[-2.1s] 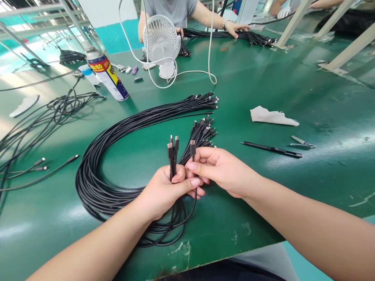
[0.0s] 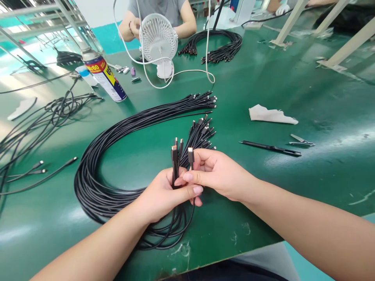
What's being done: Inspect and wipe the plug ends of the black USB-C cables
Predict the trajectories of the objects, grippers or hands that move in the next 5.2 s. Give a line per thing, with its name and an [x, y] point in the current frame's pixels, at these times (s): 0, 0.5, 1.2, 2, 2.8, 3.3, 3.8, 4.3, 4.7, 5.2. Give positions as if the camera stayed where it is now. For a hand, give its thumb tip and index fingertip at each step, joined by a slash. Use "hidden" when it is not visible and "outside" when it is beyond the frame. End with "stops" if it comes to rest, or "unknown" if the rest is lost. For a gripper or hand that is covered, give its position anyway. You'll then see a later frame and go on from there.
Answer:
bunch of black USB-C cables: [176, 165] [187, 166] [152, 153] [140, 151] [158, 156] [164, 159] [166, 163] [170, 162] stops
small bunch of black USB-C cables: hidden hidden [191, 140] [195, 125] [191, 128] [209, 137] [222, 152] [219, 155] [217, 154] [220, 156]
left hand: [206, 188]/[191, 192] [206, 183]/[193, 190] [172, 155]/[165, 171] [168, 153]/[169, 160] [183, 160]/[176, 171] [185, 165]/[183, 172] [192, 171]/[185, 175] [192, 172]/[194, 184] [195, 176]/[193, 184] [199, 180]/[184, 183]
right hand: [179, 177]/[195, 171] [174, 181]/[193, 175] [194, 155]/[184, 150] [188, 154]/[177, 149] [187, 160]/[183, 140] [189, 161]/[190, 158] [181, 165]/[185, 165] [182, 161]/[187, 172] [181, 162]/[191, 171] [180, 167]/[187, 171]

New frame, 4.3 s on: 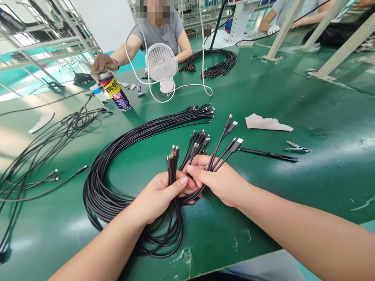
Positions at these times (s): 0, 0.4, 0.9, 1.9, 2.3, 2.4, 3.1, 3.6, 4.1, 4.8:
bunch of black USB-C cables: [172, 169] [172, 168] [173, 169] [174, 169] [169, 165] [165, 163] [171, 172] [160, 167] [163, 170] [156, 168]
small bunch of black USB-C cables: [216, 162] [213, 161] [216, 162] [214, 161] [214, 159] [215, 157] [209, 151] [212, 149] [213, 148] [209, 166]
left hand: [192, 177]/[195, 189] [195, 181]/[193, 189] [199, 185]/[185, 189] [198, 183]/[192, 190] [190, 172]/[187, 178] [185, 166]/[180, 174] [197, 187]/[176, 191] [191, 178]/[169, 189] [194, 183]/[169, 193] [188, 174]/[166, 188]
right hand: [182, 167]/[188, 178] [181, 168]/[191, 177] [180, 173]/[187, 177] [181, 174]/[196, 176] [182, 164]/[190, 169] [183, 163]/[194, 164] [188, 161]/[192, 165] [194, 154]/[180, 154] [204, 142]/[195, 148] [181, 190]/[188, 192]

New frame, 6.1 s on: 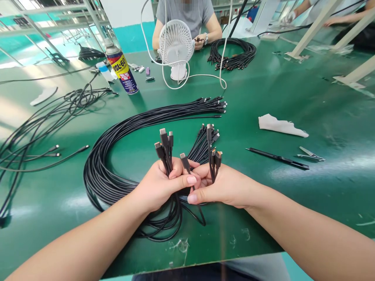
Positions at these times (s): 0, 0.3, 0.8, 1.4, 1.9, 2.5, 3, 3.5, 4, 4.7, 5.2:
bunch of black USB-C cables: [167, 158] [168, 159] [172, 162] [164, 151] [171, 152] [169, 150] [165, 151] [170, 155] [172, 159] stops
small bunch of black USB-C cables: [213, 169] [212, 171] [212, 173] [225, 154] [218, 150] [215, 151] [210, 168] [216, 168] [218, 174] stops
left hand: [199, 178]/[170, 181] [201, 181]/[171, 182] [201, 186]/[172, 185] [184, 156]/[178, 155] [187, 156]/[190, 165] [187, 152]/[191, 157] [188, 151]/[189, 158] [190, 156]/[194, 165] [193, 167]/[198, 176] [202, 173]/[185, 177] [200, 171]/[186, 175]
right hand: [186, 204]/[201, 195] [186, 208]/[201, 200] [182, 223]/[205, 201] [198, 147]/[200, 170] [198, 149]/[204, 158] [200, 146]/[197, 155] [182, 183]/[196, 188] [185, 185]/[192, 188] [184, 195]/[192, 197] [184, 190]/[178, 195] [182, 188]/[177, 192]

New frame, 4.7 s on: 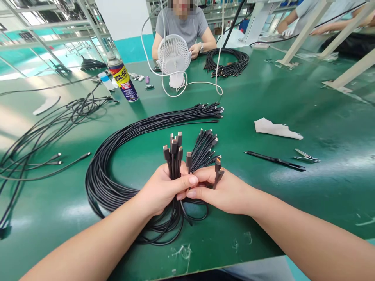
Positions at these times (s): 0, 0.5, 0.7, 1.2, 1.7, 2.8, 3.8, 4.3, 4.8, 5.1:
small bunch of black USB-C cables: [217, 176] [216, 175] [216, 175] [214, 174] [213, 173] [220, 166] [217, 167] [228, 163] [234, 169] [237, 172]
left hand: [202, 177]/[186, 181] [201, 175]/[187, 180] [199, 175]/[187, 178] [199, 175]/[187, 177] [196, 166]/[192, 180] [197, 165]/[191, 168] [199, 166]/[194, 177] [196, 165]/[194, 175] [201, 173]/[201, 182] [204, 179]/[203, 188]
right hand: [185, 194]/[180, 200] [184, 193]/[179, 196] [183, 193]/[176, 194] [181, 192]/[176, 193] [175, 199]/[190, 193] [186, 180]/[193, 183] [184, 189]/[185, 187] [191, 167]/[199, 178] [205, 156]/[204, 162] [206, 164]/[210, 175]

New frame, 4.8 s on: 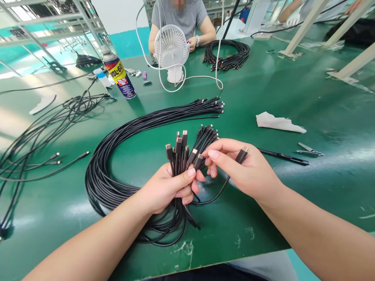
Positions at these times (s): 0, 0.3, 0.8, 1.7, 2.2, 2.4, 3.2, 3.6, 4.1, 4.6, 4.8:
bunch of black USB-C cables: [179, 163] [180, 167] [182, 166] [183, 166] [182, 167] [183, 168] [184, 170] [183, 170] [182, 168] stops
left hand: [202, 170]/[202, 180] [205, 176]/[204, 186] [208, 181]/[207, 189] [207, 177]/[208, 185] [206, 179]/[208, 186] [207, 181]/[209, 189] [209, 185]/[208, 194] [207, 185]/[205, 192] [204, 182]/[205, 188] [203, 177]/[204, 183] [203, 177]/[204, 183]
right hand: [206, 153]/[205, 159] [207, 161]/[211, 172] [212, 169]/[214, 177] [208, 161]/[209, 171] [207, 163]/[206, 173] [209, 168]/[206, 172] [212, 177]/[210, 177] [206, 171]/[210, 176] [206, 165]/[206, 175] [204, 168]/[203, 174] [205, 169]/[203, 174]

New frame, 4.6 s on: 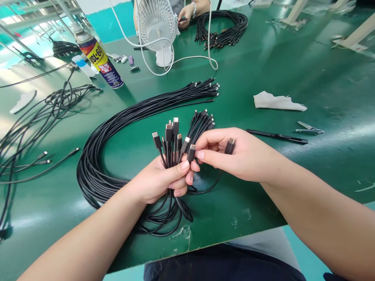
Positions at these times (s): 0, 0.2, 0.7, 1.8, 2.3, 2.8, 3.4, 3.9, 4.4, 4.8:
small bunch of black USB-C cables: [228, 151] [228, 152] [229, 151] [230, 150] [227, 190] stops
white wiping cloth: [277, 102] [277, 102] [277, 102] [277, 102] [277, 102] [261, 99] [207, 112] [186, 136] [184, 144] [180, 143]
left hand: [195, 165]/[197, 171] [195, 165]/[197, 171] [195, 166]/[199, 172] [194, 163]/[199, 170] [196, 163]/[198, 171] [195, 167]/[198, 172] [195, 165]/[201, 172] [197, 164]/[200, 172] [197, 163]/[190, 177] [194, 161]/[186, 176]
right hand: [197, 155]/[196, 161] [197, 157]/[195, 162] [196, 147]/[197, 158] [202, 149]/[203, 158] [234, 117]/[232, 113] [256, 100]/[260, 102] [223, 104]/[227, 118] [200, 152]/[194, 160] [200, 154]/[198, 165] [198, 154]/[194, 163]

